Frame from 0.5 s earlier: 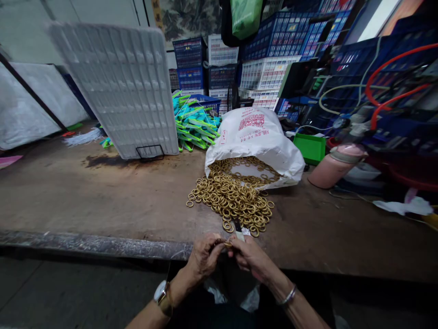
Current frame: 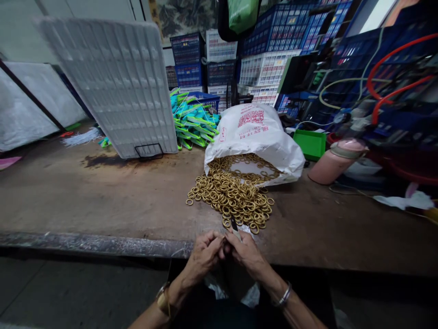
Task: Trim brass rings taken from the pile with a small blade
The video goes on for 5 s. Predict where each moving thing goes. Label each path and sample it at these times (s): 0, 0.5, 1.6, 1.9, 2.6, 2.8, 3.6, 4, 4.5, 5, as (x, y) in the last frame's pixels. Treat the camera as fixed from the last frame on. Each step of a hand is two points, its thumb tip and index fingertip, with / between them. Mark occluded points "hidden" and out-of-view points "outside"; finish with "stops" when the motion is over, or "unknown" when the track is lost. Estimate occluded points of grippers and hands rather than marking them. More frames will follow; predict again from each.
small blade with white-wrapped handle: (235, 229) (234, 241) (225, 220) (226, 221) (238, 224) (238, 223) (230, 233) (227, 234) (229, 228) (234, 227)
handful of brass rings: hidden hidden (197, 251) (200, 250) hidden hidden hidden hidden (204, 245) hidden
brass ring: hidden hidden hidden hidden (227, 236) (226, 232) (222, 232) (221, 236) (208, 235) hidden
left hand: (224, 237)/(225, 249) (223, 237)/(223, 246) (199, 233)/(202, 240) (202, 230)/(200, 247) (227, 236)/(232, 236) (225, 234)/(228, 241) (219, 227)/(220, 237) (220, 234)/(221, 245) (207, 227)/(211, 229) (222, 231)/(221, 227)
right hand: (226, 231)/(227, 243) (230, 242)/(228, 247) (226, 223)/(228, 222) (230, 226)/(229, 223) (227, 232)/(229, 233) (229, 225)/(229, 233) (232, 237)/(229, 241) (240, 242)/(231, 237) (236, 231)/(231, 226) (224, 230)/(226, 236)

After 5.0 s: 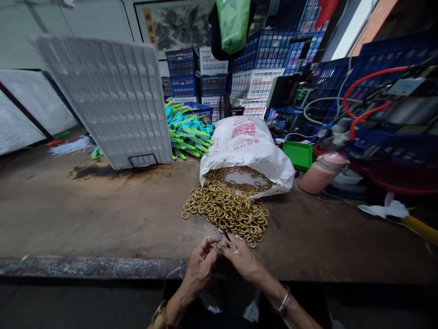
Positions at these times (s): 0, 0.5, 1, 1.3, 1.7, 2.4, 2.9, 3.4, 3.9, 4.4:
small blade with white-wrapped handle: (231, 243) (230, 242) (231, 242) (224, 254) (221, 249) (220, 232) (229, 238) (225, 242) (227, 244) (221, 251)
left hand: (220, 248)/(218, 243) (218, 248)/(217, 253) (216, 251)/(215, 262) (215, 248)/(215, 257) (214, 251)/(214, 261) (202, 248)/(205, 250) (212, 246)/(213, 249) (213, 249)/(213, 258) (209, 247)/(210, 258) (211, 248)/(210, 256)
right hand: (222, 247)/(224, 252) (219, 243)/(222, 252) (223, 243)/(224, 252) (229, 261)/(223, 261) (234, 257)/(225, 251) (230, 238)/(223, 234) (217, 246)/(220, 253) (215, 244)/(220, 252) (221, 245)/(223, 255) (228, 261)/(221, 259)

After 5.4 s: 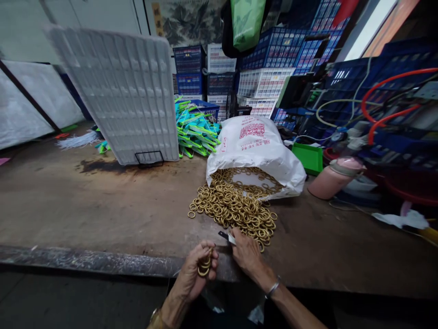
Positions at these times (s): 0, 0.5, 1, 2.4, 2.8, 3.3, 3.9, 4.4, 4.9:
small blade with white-wrapped handle: (229, 238) (236, 236) (228, 243) (224, 251) (220, 249) (193, 217) (190, 214) (188, 214) (187, 217)
handful of brass rings: (204, 266) (211, 267) (205, 256) (203, 258) (204, 266) (182, 273) (177, 264) (175, 261) (177, 261)
brass ring: hidden (218, 242) (219, 246) (215, 250) (211, 253) hidden hidden hidden hidden
brass ring: hidden hidden hidden hidden hidden hidden hidden (186, 218) (191, 227)
left hand: (210, 248)/(212, 246) (218, 244)/(219, 248) (220, 250)/(220, 255) (214, 247)/(213, 254) (212, 251)/(212, 258) (186, 249)/(189, 256) (181, 244)/(181, 249) (177, 239)/(179, 245) (178, 237)/(180, 238)
right hand: (236, 242)/(231, 239) (222, 241)/(226, 249) (219, 241)/(222, 251) (233, 263)/(225, 260) (231, 258)/(222, 254) (199, 224)/(197, 219) (196, 218)/(196, 216) (190, 217)/(190, 215) (193, 221)/(190, 218)

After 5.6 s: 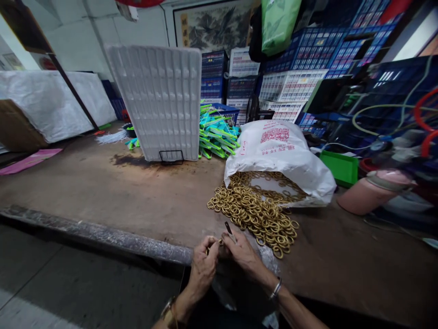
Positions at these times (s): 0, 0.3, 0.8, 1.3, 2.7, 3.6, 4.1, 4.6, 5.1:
small blade with white-wrapped handle: (231, 233) (232, 240) (232, 249) (225, 248) (239, 234) (253, 250) (255, 251) (244, 263) (230, 236)
handful of brass rings: (207, 251) hidden hidden hidden hidden hidden hidden hidden (226, 279)
brass ring: hidden hidden hidden hidden (230, 236) (244, 257) (244, 259) (240, 261) hidden
left hand: (220, 241)/(220, 250) (224, 245)/(223, 252) (223, 243)/(223, 252) (218, 244)/(219, 254) (220, 243)/(219, 239) (248, 259)/(243, 265) (244, 258)/(244, 268) (241, 256)/(237, 264) (229, 253)/(233, 267)
right hand: (223, 234)/(223, 243) (224, 240)/(226, 248) (237, 255)/(230, 254) (235, 255)/(228, 249) (235, 233)/(235, 244) (245, 253)/(248, 260) (247, 253)/(245, 260) (255, 278)/(244, 271) (239, 243)/(231, 234)

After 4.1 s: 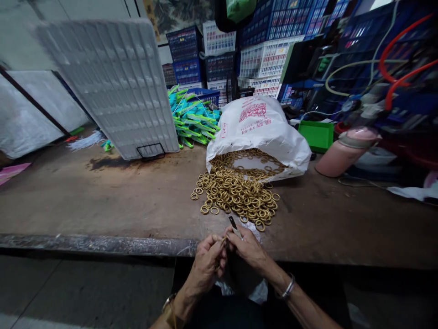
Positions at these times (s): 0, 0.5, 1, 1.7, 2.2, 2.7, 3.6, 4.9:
small blade with white-wrapped handle: (235, 229) (227, 243) (214, 220) (204, 214) hidden hidden (227, 227) (211, 223)
handful of brass rings: hidden hidden (205, 263) (192, 261) (194, 237) (195, 241) hidden (201, 269)
left hand: (223, 239)/(225, 248) (219, 238)/(218, 246) (206, 238)/(213, 250) (197, 242)/(200, 246) (202, 231)/(201, 223) (206, 232)/(211, 235) (211, 235)/(213, 243) (205, 245)/(209, 253)
right hand: (228, 233)/(226, 240) (238, 254)/(227, 250) (223, 225)/(215, 218) (211, 215)/(206, 211) unknown

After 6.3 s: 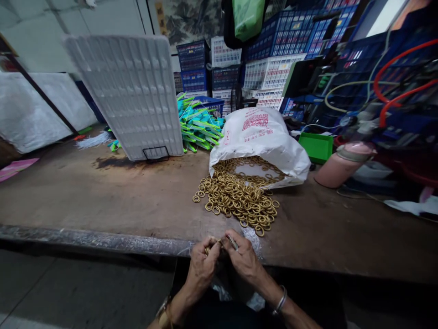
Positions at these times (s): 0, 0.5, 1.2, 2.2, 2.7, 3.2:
small blade with white-wrapped handle: (232, 241) (239, 238) (228, 248) (207, 209) (218, 214) (240, 237)
right hand: (223, 239)/(222, 245) (229, 239)/(229, 245) (237, 257)/(227, 252) (216, 212)/(211, 205) (223, 217)/(219, 213) (231, 237)/(231, 239)

